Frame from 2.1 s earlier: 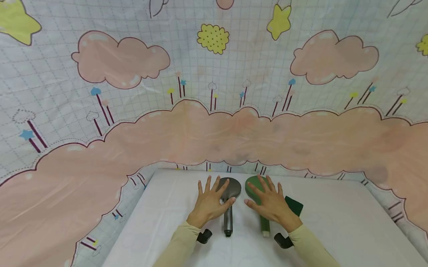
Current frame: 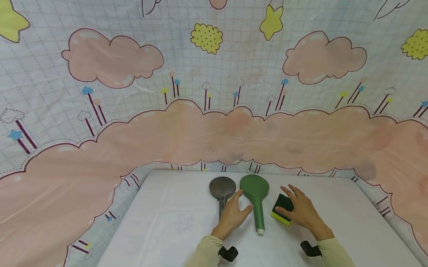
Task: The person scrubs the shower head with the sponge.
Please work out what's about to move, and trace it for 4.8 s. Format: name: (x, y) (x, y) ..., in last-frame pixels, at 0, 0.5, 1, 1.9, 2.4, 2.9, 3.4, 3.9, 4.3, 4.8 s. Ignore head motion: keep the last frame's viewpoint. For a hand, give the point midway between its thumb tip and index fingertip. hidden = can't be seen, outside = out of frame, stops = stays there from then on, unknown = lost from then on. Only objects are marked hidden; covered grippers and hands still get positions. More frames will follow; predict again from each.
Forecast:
green shower head: (255, 194) (255, 194) (255, 193) (254, 195) (255, 188) (253, 180) (248, 178) (241, 179) (236, 178) (230, 174)
yellow and green sponge: (282, 209) (282, 209) (282, 209) (281, 209) (281, 209) (282, 209) (282, 208) (282, 208) (282, 206) (281, 194)
left hand: (242, 197) (249, 206) (253, 210) (254, 212) (254, 208) (248, 201) (242, 201) (234, 202) (228, 202) (222, 200)
right hand: (274, 197) (274, 204) (274, 206) (274, 207) (274, 207) (274, 210) (273, 210) (274, 209) (274, 206) (273, 196)

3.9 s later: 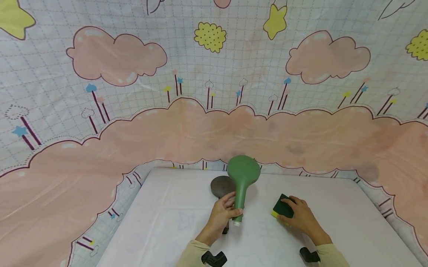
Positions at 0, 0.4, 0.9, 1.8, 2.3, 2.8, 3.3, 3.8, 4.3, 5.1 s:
green shower head: (243, 178) (238, 177) (232, 173) (233, 168) stops
yellow and green sponge: (284, 208) (283, 205) (282, 193) (265, 186) (251, 188) (247, 188) (250, 183) stops
left hand: (235, 201) (229, 201) (224, 199) (223, 198) (225, 198) (225, 199) (223, 198) stops
right hand: (275, 208) (275, 206) (274, 196) (256, 191) (243, 194) (237, 195) (240, 188) stops

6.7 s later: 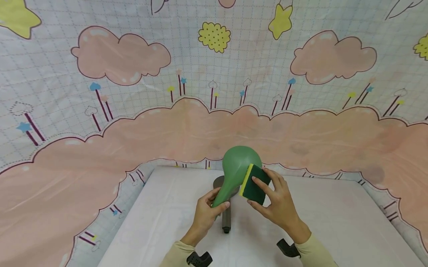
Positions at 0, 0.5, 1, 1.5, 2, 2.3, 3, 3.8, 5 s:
green shower head: (237, 171) (238, 172) (238, 172) (238, 173) (239, 174) (239, 175) (240, 176) (240, 177) (244, 180)
yellow and green sponge: (255, 184) (264, 178) (261, 182) (257, 185) (266, 176) (265, 176) (262, 179) (261, 176) (266, 170)
left hand: (222, 195) (221, 196) (220, 197) (220, 197) (220, 198) (220, 199) (222, 201) (223, 202) (226, 204)
right hand: (247, 189) (255, 184) (252, 188) (249, 191) (258, 181) (257, 182) (254, 185) (254, 182) (259, 175)

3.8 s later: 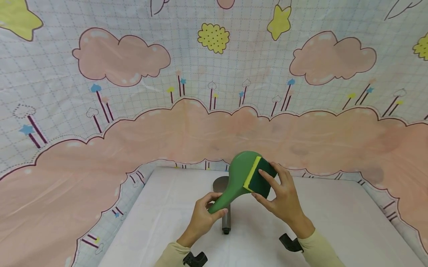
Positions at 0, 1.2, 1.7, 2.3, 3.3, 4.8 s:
green shower head: (239, 177) (243, 181) (239, 180) (245, 186) (241, 184) (239, 171)
yellow and green sponge: (260, 177) (265, 170) (257, 177) (268, 168) (259, 173) (263, 177)
right hand: (252, 183) (257, 176) (250, 183) (260, 173) (253, 180) (255, 183)

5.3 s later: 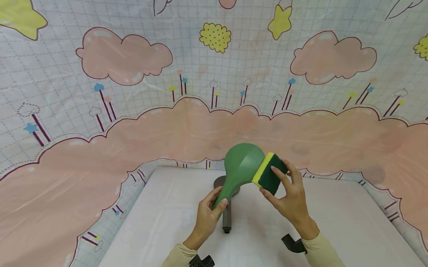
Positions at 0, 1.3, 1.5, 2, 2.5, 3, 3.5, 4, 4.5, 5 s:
green shower head: (239, 171) (239, 172) (239, 172) (240, 173) (239, 175) (240, 180) (239, 180) (243, 185) stops
left hand: (221, 193) (224, 196) (224, 196) (221, 197) (218, 198) (216, 201) (214, 200) (215, 203) (216, 204) (217, 207)
right hand: (262, 179) (255, 183) (258, 181) (260, 182) (260, 185) (266, 178) (265, 183) (273, 175) stops

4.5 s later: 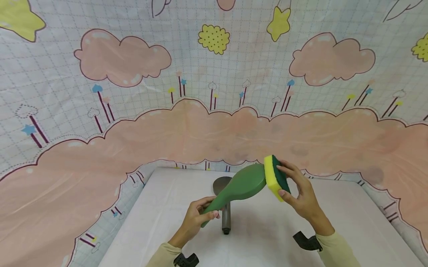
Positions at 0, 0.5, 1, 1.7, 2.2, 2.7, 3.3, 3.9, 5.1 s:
green shower head: (242, 186) (242, 187) (246, 190) (241, 187) (241, 185) (240, 180) stops
yellow and green sponge: (276, 177) (276, 178) (278, 175) (277, 176) (276, 176) (273, 174) (271, 175) (267, 180) (262, 179)
left hand: (215, 205) (215, 208) (216, 208) (217, 206) (216, 205) (218, 203) (219, 203) (218, 200) (222, 200)
right hand: (273, 178) (272, 179) (276, 174) (274, 176) (273, 177) (270, 178) (265, 181) (259, 185) (253, 185)

